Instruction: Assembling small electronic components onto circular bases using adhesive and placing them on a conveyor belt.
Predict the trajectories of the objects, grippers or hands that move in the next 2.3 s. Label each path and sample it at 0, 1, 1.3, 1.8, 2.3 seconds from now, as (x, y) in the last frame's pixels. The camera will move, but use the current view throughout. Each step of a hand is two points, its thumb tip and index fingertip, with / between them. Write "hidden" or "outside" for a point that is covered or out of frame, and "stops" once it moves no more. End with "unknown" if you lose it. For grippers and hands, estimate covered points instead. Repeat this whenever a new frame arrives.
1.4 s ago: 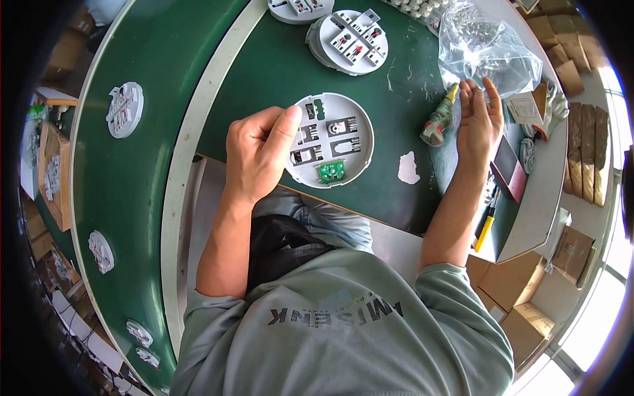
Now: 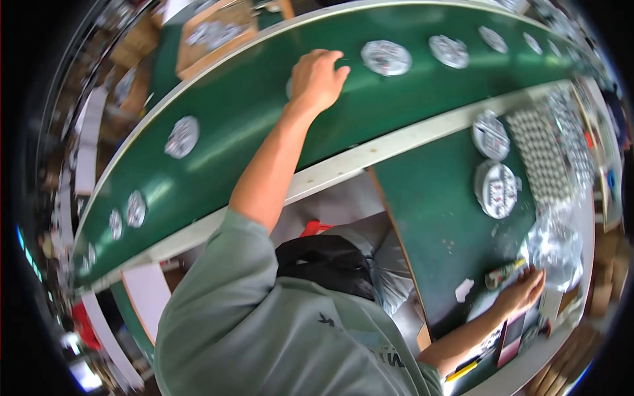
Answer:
round white plastic base with components: (300, 85) (464, 205) (465, 204) (475, 200) (477, 196)
left hand: (347, 69)/(341, 57) (451, 186)/(460, 182) (455, 185)/(464, 180) (466, 185)/(475, 175) (471, 183)/(477, 174)
right hand: (540, 272)/(539, 267) (479, 219)/(484, 214) (461, 218)/(468, 212) (499, 211)/(508, 201) (586, 139)/(589, 132)

